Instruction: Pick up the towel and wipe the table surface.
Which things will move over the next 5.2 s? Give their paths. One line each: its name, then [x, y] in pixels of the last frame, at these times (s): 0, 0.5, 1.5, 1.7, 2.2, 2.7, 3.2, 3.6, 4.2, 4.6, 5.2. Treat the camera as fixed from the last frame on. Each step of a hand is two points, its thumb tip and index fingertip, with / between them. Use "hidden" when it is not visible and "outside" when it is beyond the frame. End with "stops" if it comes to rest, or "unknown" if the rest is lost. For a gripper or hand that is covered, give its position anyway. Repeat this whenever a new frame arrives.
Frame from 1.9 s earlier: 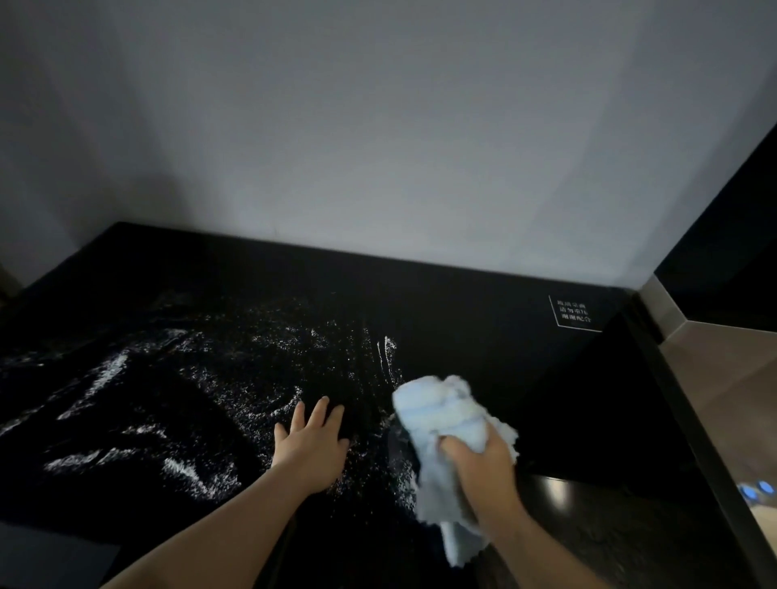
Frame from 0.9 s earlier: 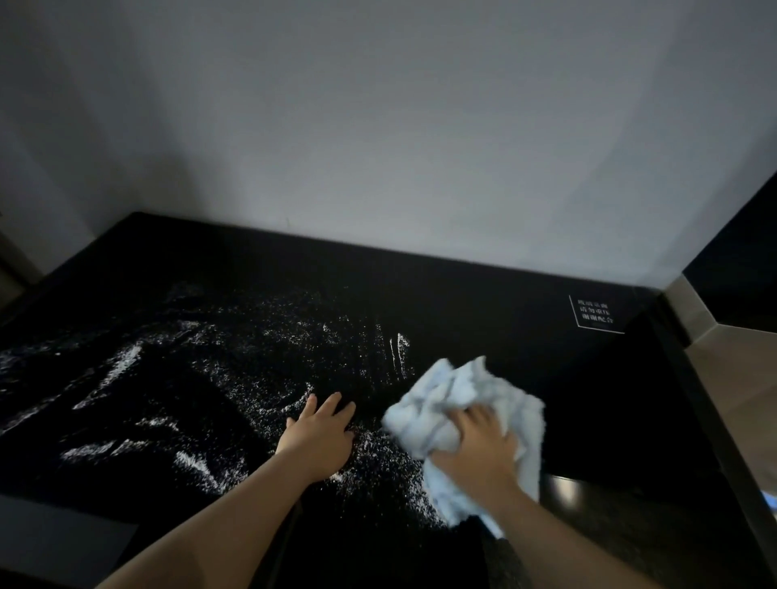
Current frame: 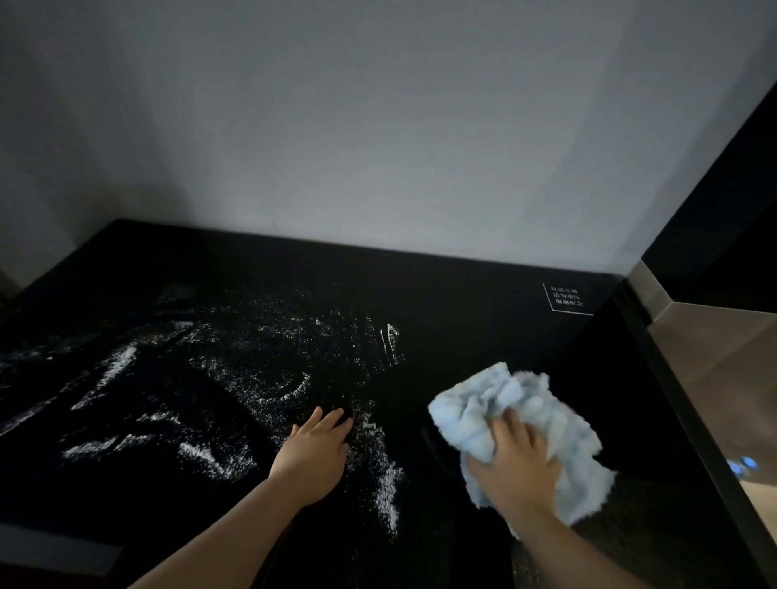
light blue towel: [522, 437] [420, 462] [439, 402] [516, 336] [452, 341] [459, 343] [495, 327] [510, 343] [514, 441] [406, 516] outside
left hand: [345, 437]/[350, 411] [336, 436]/[352, 409] [366, 387]/[369, 363] [362, 392]/[363, 373] [357, 392]/[371, 359] [358, 392]/[372, 358] [357, 392]/[373, 358] [357, 397]/[369, 364] [315, 419]/[329, 384] [303, 470]/[319, 424] [291, 549]/[300, 490]
right hand: [465, 445]/[482, 416] [390, 467]/[397, 442] [430, 399]/[417, 380] [502, 342]/[506, 321] [450, 348]/[446, 337] [460, 346]/[468, 311] [461, 342]/[477, 325] [475, 360]/[488, 341] [482, 424]/[499, 394] [397, 490]/[398, 484] outside/[371, 564]

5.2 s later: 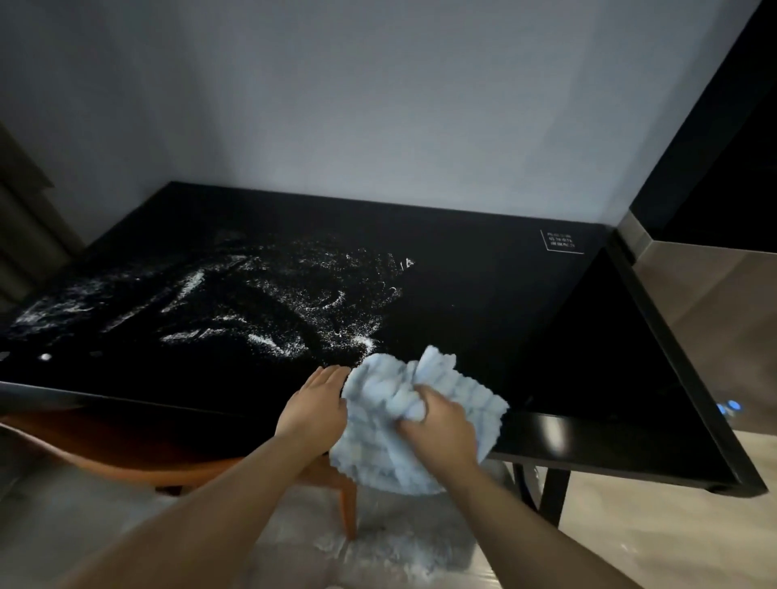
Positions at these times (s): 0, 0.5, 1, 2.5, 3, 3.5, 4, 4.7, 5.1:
light blue towel: [413, 419] [416, 395] [438, 364] [472, 294] [540, 287] [430, 278] [472, 258] [406, 279] [443, 268]
left hand: [342, 389]/[345, 356] [305, 366]/[315, 336] [333, 344]/[343, 320] [333, 317]/[336, 297] [367, 292]/[356, 274] [348, 292]/[348, 288] [349, 296]/[345, 300] [346, 293]/[356, 282] [324, 277]/[329, 259]
right hand: [399, 409]/[401, 397] [384, 401]/[405, 376] [395, 360]/[415, 355] [436, 300]/[458, 282] [510, 269]/[554, 266] [410, 280]/[417, 281] [443, 258]/[454, 250] [378, 285]/[391, 288] [409, 277]/[426, 259]

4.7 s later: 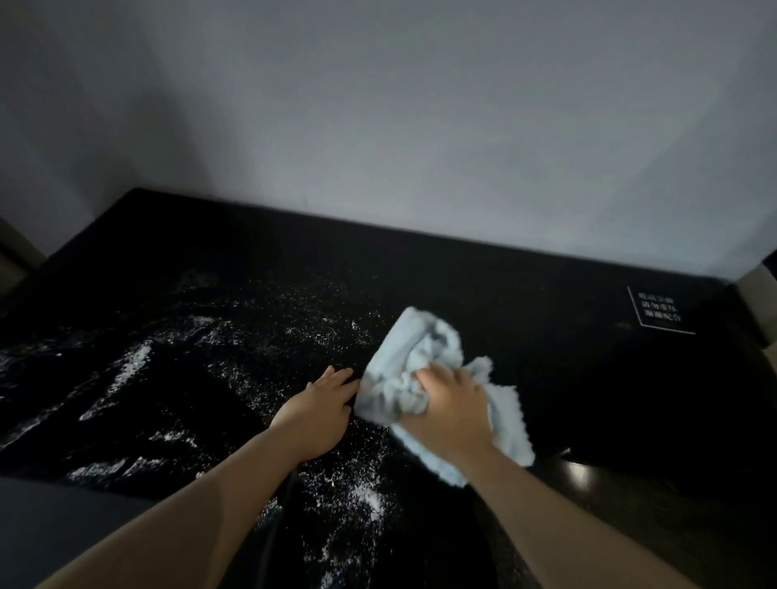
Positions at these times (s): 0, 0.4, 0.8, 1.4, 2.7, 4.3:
light blue towel: [437, 391] [491, 362] [514, 335] [456, 303] [407, 304] [386, 314]
left hand: [347, 399]/[363, 371] [317, 368]/[326, 334] [323, 344]/[318, 313] [313, 337]/[324, 321] [314, 315]/[325, 307] [301, 317]/[309, 302]
right hand: [393, 405]/[414, 396] [439, 370]/[466, 339] [482, 316]/[514, 301] [420, 305]/[435, 287] [386, 312]/[393, 305] [355, 339]/[364, 311]

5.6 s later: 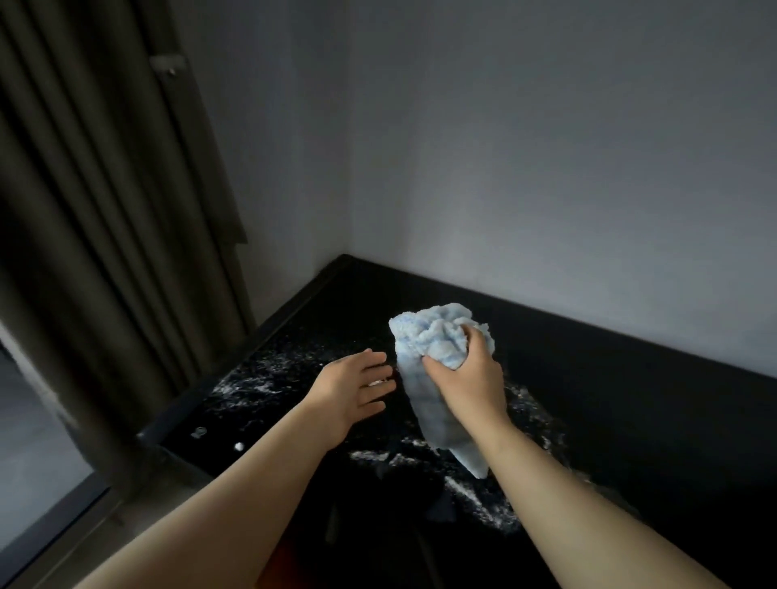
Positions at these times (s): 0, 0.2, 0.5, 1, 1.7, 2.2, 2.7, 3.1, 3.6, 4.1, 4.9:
light blue towel: [442, 370] [333, 370] [305, 361] [226, 322] [225, 359] [196, 399] [189, 385] [272, 433] [233, 372] [251, 356] [288, 332]
left hand: [373, 352]/[390, 358] [284, 343]/[304, 345] [230, 332]/[257, 343] [220, 277]/[243, 277] [248, 352]/[251, 331] [221, 388]/[220, 368] [216, 375]/[207, 357] [290, 421]/[292, 389] [264, 367]/[265, 340] [280, 355]/[277, 328] [306, 331]/[305, 305]
right hand: [423, 345]/[443, 326] [318, 348]/[344, 324] [291, 335]/[311, 324] [246, 281]/[233, 290] [312, 339]/[321, 346] [310, 391]/[317, 382] [339, 409]/[345, 397] [344, 412]/[349, 400] [337, 368]/[341, 359] [349, 353]/[356, 344] [372, 352]/[379, 344]

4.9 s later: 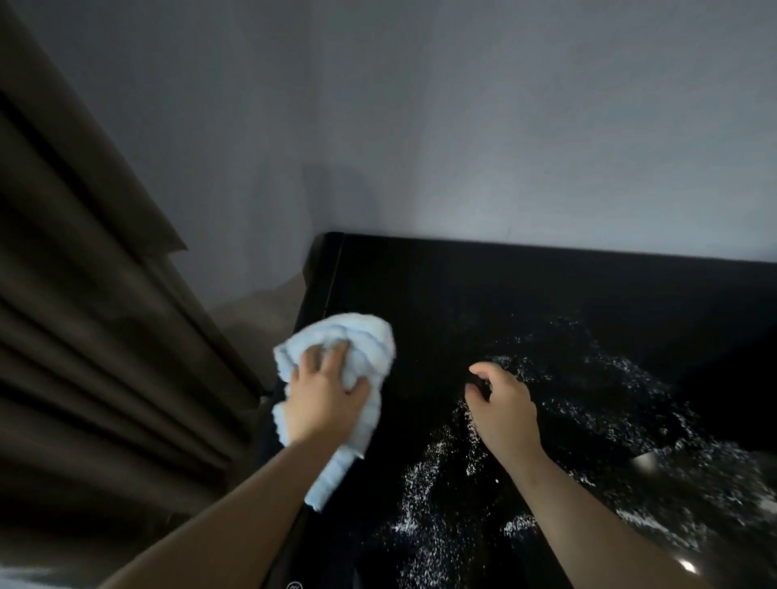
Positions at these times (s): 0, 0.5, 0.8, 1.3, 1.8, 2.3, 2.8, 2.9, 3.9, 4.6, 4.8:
light blue towel: [336, 386] [325, 362] [368, 394] [332, 362] [336, 349] [340, 336] [356, 399] [406, 409] [365, 278] [408, 283] [414, 274]
left hand: [362, 377]/[342, 339] [350, 349]/[331, 315] [398, 391]/[395, 354] [360, 351]/[350, 320] unknown
right hand: [468, 384]/[467, 366] [459, 369]/[457, 355] [450, 366]/[448, 351] [443, 353]/[440, 339] [459, 340]/[457, 327] [474, 339]/[472, 327] [465, 358]/[463, 344] [466, 361]/[464, 347] [512, 297]/[511, 288] [514, 267]/[507, 254] [525, 272]/[514, 259]

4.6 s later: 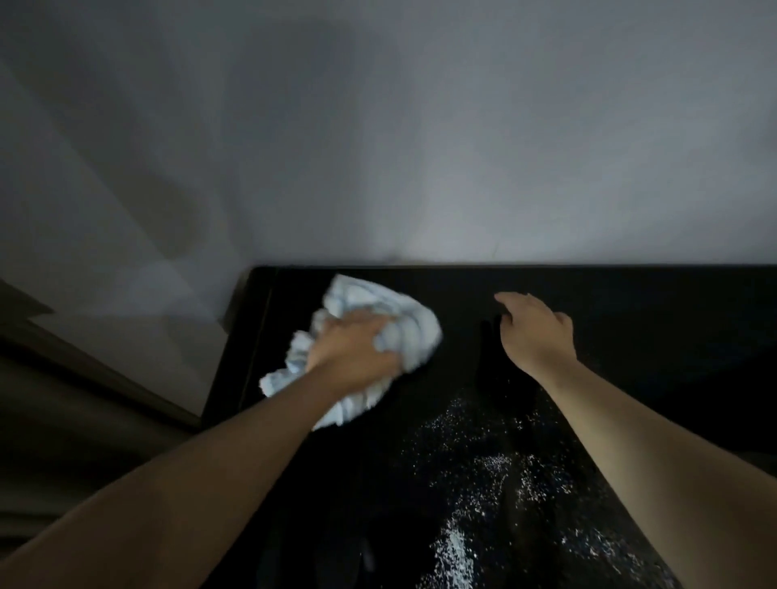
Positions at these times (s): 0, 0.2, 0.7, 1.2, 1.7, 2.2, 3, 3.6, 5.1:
light blue towel: [361, 346] [367, 333] [414, 318] [446, 291] [500, 326] [533, 281] [606, 359] [608, 418] [355, 439]
left hand: [396, 343]/[395, 329] [399, 327]/[386, 296] [449, 316]/[436, 280] [482, 292]/[475, 271] [531, 336]/[528, 297] [562, 305]/[566, 271] [623, 365]/[633, 349] [633, 449]/[657, 427] [398, 432]/[372, 379]
right hand: [507, 311]/[497, 288] [523, 318]/[507, 295] [625, 344]/[615, 315] [621, 359]/[613, 327] [675, 365]/[661, 334] [669, 361]/[661, 328] [665, 364]/[661, 328] [691, 379]/[654, 343] [672, 518]/[643, 493]

